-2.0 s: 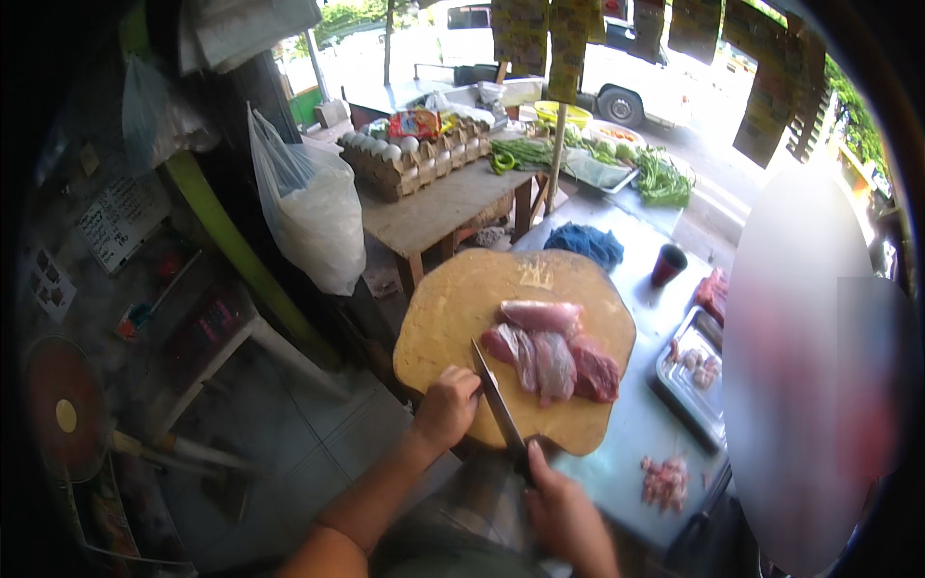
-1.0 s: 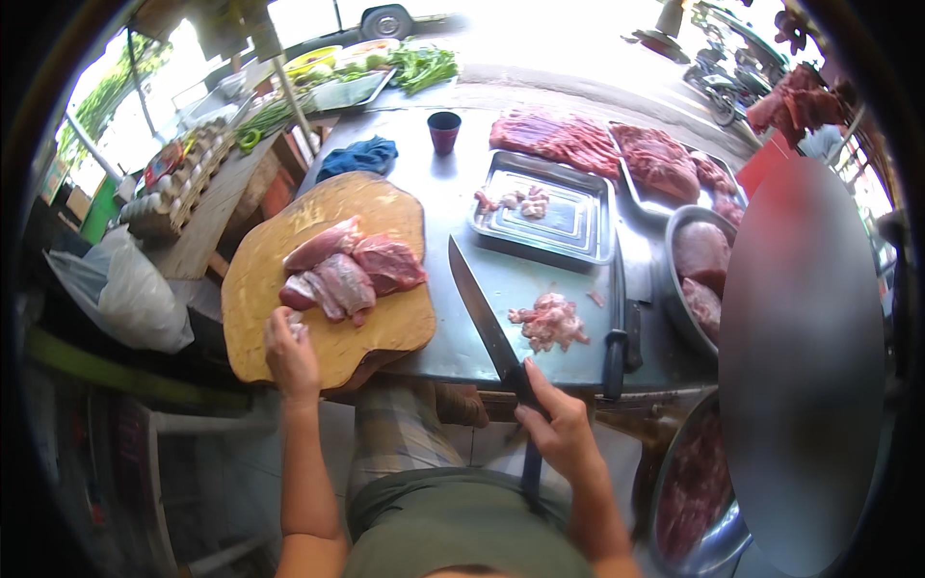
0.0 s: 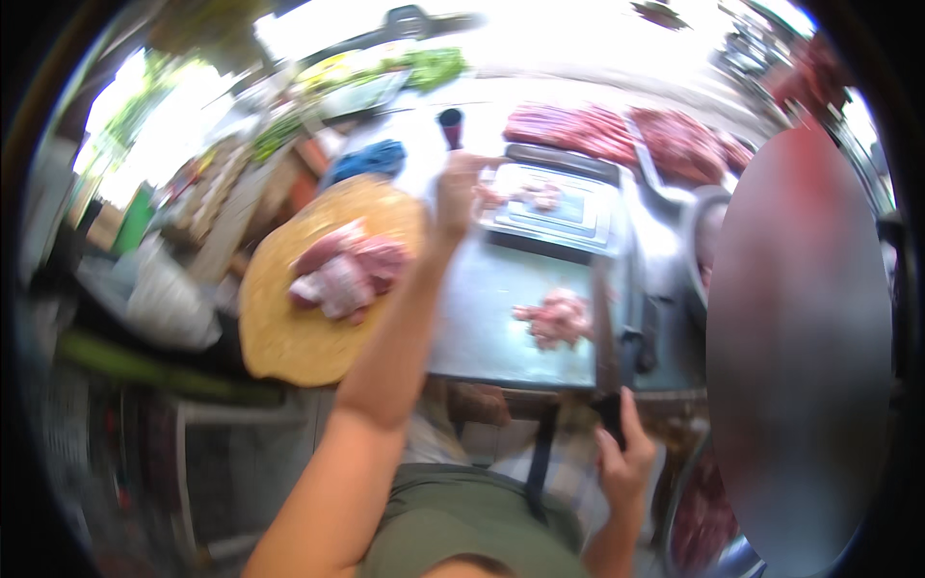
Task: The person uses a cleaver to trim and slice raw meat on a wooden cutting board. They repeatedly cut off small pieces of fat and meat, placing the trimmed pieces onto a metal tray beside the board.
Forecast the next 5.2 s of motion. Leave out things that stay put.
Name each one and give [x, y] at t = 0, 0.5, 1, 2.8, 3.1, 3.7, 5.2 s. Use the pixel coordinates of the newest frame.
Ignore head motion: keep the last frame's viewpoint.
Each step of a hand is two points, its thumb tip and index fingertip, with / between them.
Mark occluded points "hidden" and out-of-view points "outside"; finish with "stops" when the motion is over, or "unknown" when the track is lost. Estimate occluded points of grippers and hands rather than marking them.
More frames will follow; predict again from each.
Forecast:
large black-handled knife: [606, 351] [589, 345] [461, 352] [368, 381] [345, 351] [341, 364] [388, 332]
small dark red meat piece: [303, 293] [303, 298] [302, 303] hidden hidden hidden [315, 334]
left hand: [480, 181]/[481, 167] [336, 268]/[334, 262] [310, 295]/[306, 276] [341, 310]/[303, 288] [331, 318]/[298, 296] [329, 316]/[292, 294] [309, 333]/[303, 325]
right hand: [602, 436]/[624, 390] [596, 419]/[614, 369] [499, 431]/[499, 377] [404, 435]/[400, 386] [371, 393]/[370, 351] [363, 400]/[360, 360] [421, 398]/[423, 349]

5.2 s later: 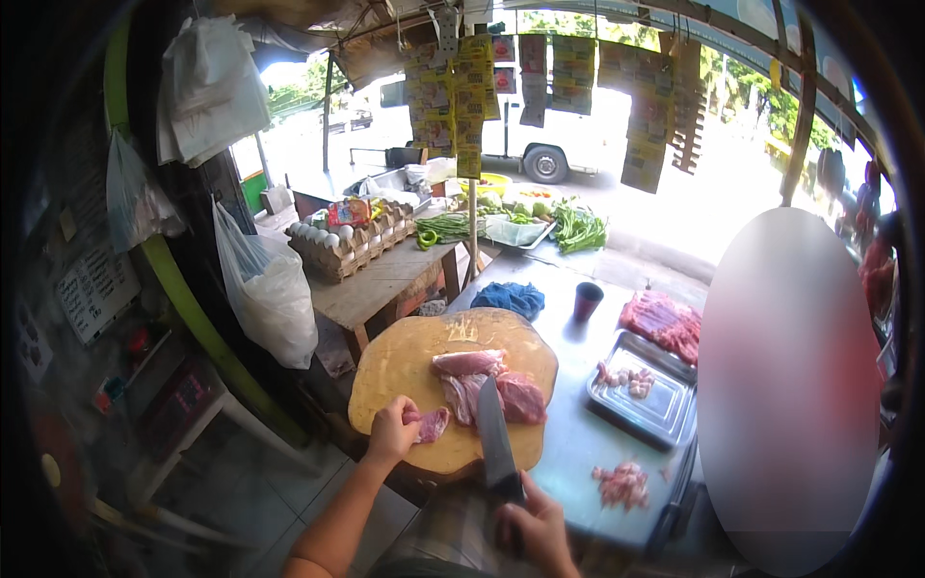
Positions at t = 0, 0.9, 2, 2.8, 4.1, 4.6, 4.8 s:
large black-handled knife: [497, 451] [468, 450] [451, 462] [444, 465] [483, 443] [494, 435] [446, 451]
small dark red meat piece: [428, 423] [431, 419] [437, 405] [434, 409] [414, 425] [429, 419] [420, 425]
left hand: [418, 418]/[416, 410] [428, 411]/[408, 386] [432, 423]/[407, 385] [431, 422]/[408, 382] [388, 416]/[381, 390] [410, 416]/[414, 410] [389, 436]/[388, 429]
right hand: [504, 512]/[517, 474] [486, 502]/[495, 463] [476, 507]/[474, 472] [461, 495]/[459, 463] [491, 509]/[505, 465] [513, 510]/[521, 464] [480, 520]/[477, 473]

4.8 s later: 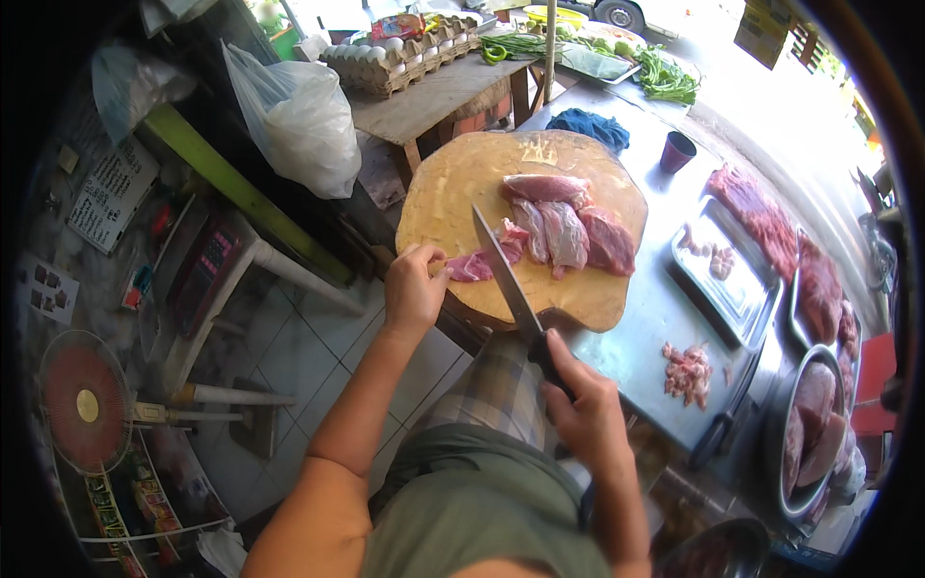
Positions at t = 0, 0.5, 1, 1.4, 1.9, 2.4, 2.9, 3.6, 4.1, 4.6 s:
large black-handled knife: [516, 296] [485, 292] [513, 299] [488, 264] [526, 287] [497, 270] [531, 283] [519, 278] stops
small dark red meat piece: [481, 260] [496, 253] [504, 245] [500, 242] [511, 234] [503, 234] [513, 235] stops
left hand: [444, 272]/[443, 263] [455, 271]/[454, 269] [474, 265]/[472, 260] [469, 266]/[466, 261] [486, 253]/[485, 249] [463, 254]/[463, 250] [490, 252]/[491, 246] [489, 255]/[487, 250] [489, 260]/[491, 250] [498, 258]/[490, 257]
right hand: [545, 389]/[551, 330] [516, 367]/[510, 317] [546, 376]/[541, 323] [517, 330]/[505, 282] [555, 368]/[555, 312] [522, 333]/[516, 289] [566, 367]/[565, 311] [547, 351]/[543, 305] stops

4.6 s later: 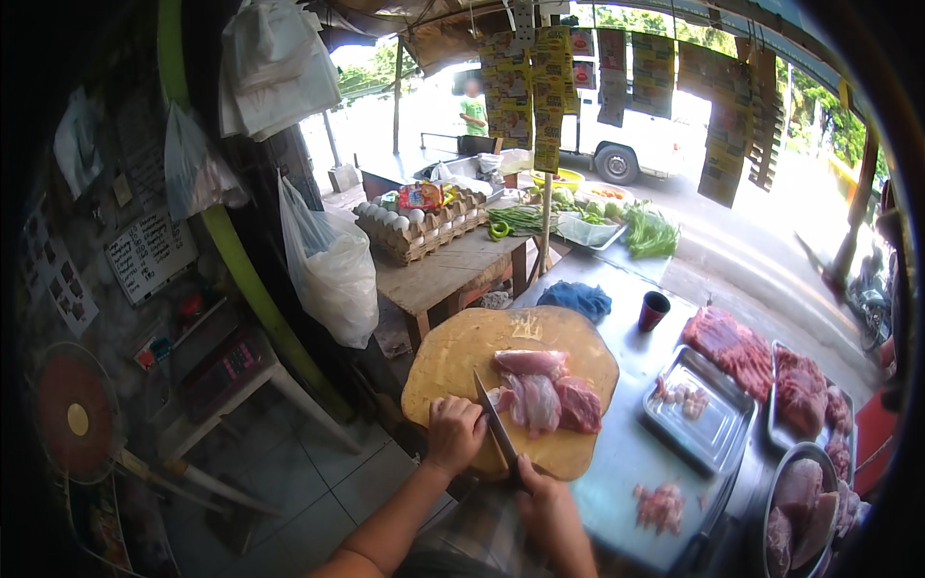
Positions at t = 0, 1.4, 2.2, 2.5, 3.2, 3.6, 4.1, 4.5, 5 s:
large black-handled knife: [502, 433] [681, 503] [651, 492] [614, 486] [616, 489] [619, 493] [729, 538] [667, 495] [653, 493]
small dark red meat piece: [499, 399] hidden [493, 396] [495, 393] [475, 414] [461, 402] [478, 410] [473, 420] [467, 419]
small pink meat trimming: hidden [500, 309] [664, 370] stops
left hand: [486, 419]/[479, 417] [542, 329]/[533, 314] [470, 388]/[464, 386] [492, 392]/[481, 392] [478, 396]/[479, 395] [462, 393]/[462, 386] [481, 409]/[472, 406] [455, 418]/[468, 414] [461, 414]/[459, 406]
right hand: [522, 497]/[522, 457] [654, 557]/[683, 526] [635, 546]/[661, 514] [602, 542]/[628, 510] [601, 547]/[628, 514] [594, 541]/[627, 509] [703, 557]/[723, 541] [636, 542]/[662, 515] [627, 541]/[651, 513]

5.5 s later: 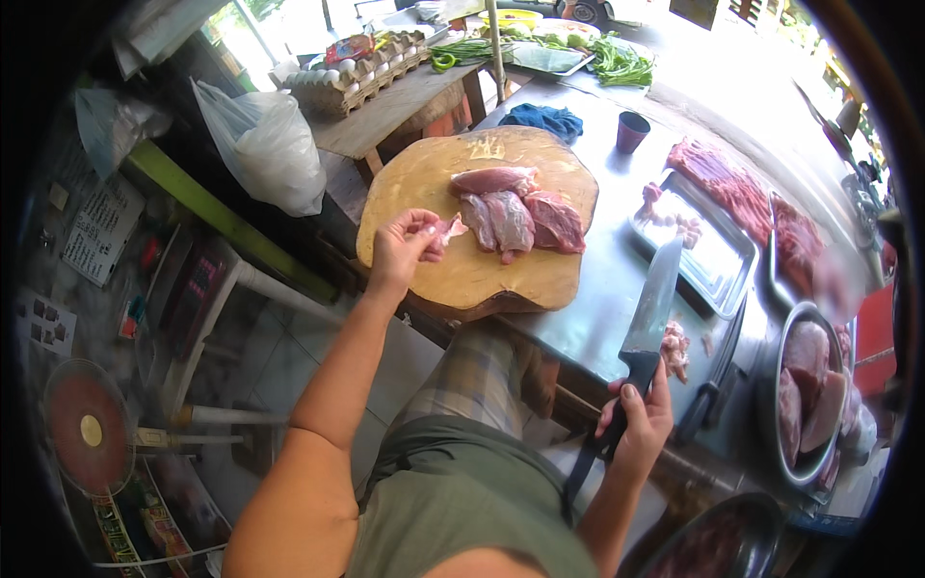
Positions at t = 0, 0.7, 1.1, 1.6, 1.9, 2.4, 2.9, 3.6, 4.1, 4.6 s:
large black-handled knife: [646, 332] [461, 292] [459, 292] [464, 288] [477, 278] [483, 279] [453, 293] [477, 272] [660, 331] [714, 368]
small dark red meat piece: [441, 234] [446, 254] [447, 257] [451, 260] [432, 263] [425, 250] [436, 257] [433, 252] [431, 223] [633, 198]
left hand: [434, 228]/[437, 220] [435, 257]/[435, 254] [441, 267]/[445, 257] [431, 263]/[432, 256] [409, 253]/[412, 244] [430, 261]/[422, 249] [428, 272]/[422, 264] [431, 257]/[426, 235] [445, 222]/[445, 215] [635, 196]/[645, 200]
right hand: [628, 385]/[654, 352] [484, 377]/[491, 319] [491, 384]/[487, 322] [499, 375]/[498, 321] [507, 359]/[512, 299] [511, 364]/[515, 302] [495, 375]/[487, 323] [508, 359]/[518, 301] [638, 407]/[668, 372] [680, 441]/[711, 408]

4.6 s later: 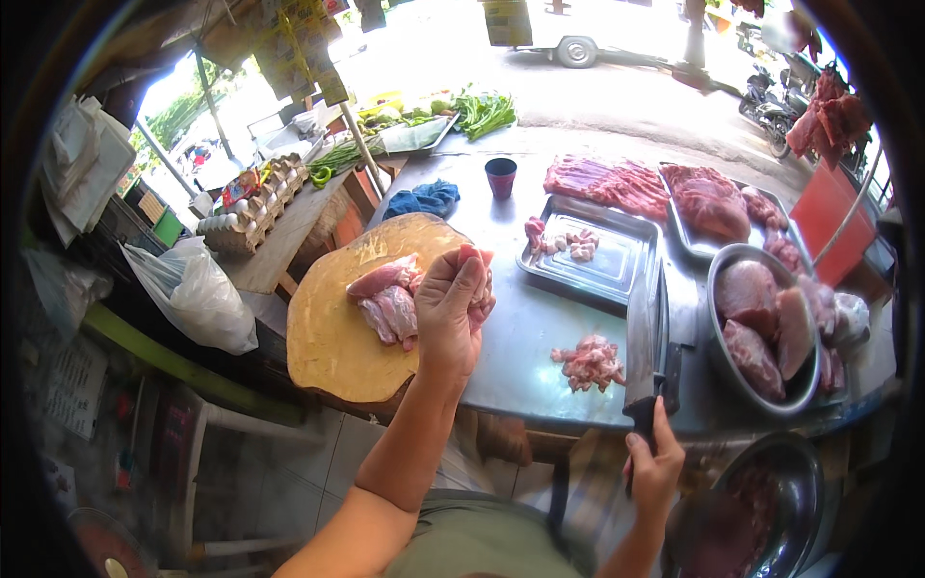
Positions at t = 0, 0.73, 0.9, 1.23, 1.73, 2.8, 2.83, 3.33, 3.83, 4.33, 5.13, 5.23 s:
large black-handled knife: [640, 361] [625, 364] [626, 372] [605, 361] [576, 365] [543, 364] [539, 363] [357, 379] [344, 379] [355, 385] [351, 385] [358, 388]
long pale pink meat piece: [383, 277] [383, 277] [383, 277] [396, 272] [381, 268] [354, 259] [349, 267] [329, 366] [322, 369] [325, 374] [296, 375] [275, 361]
left hand: [470, 257]/[484, 254] [556, 226]/[546, 207] [553, 271]/[546, 251] [386, 275]/[379, 253] [374, 257]/[375, 262] [351, 252]/[349, 236] [346, 263]/[343, 248] [320, 350]/[301, 350] [326, 361]/[306, 354] [325, 367]/[310, 352] [273, 364]/[274, 351] [255, 354]/[258, 346]
right hand: [634, 441]/[655, 397] [623, 431]/[641, 390] [627, 435]/[645, 392] [609, 430]/[626, 385] [587, 439]/[603, 391] [562, 437]/[573, 389] [558, 436]/[569, 388] [405, 442]/[390, 391] [382, 415]/[362, 380] [396, 420]/[372, 386] [401, 428]/[378, 393] [417, 440]/[391, 404]

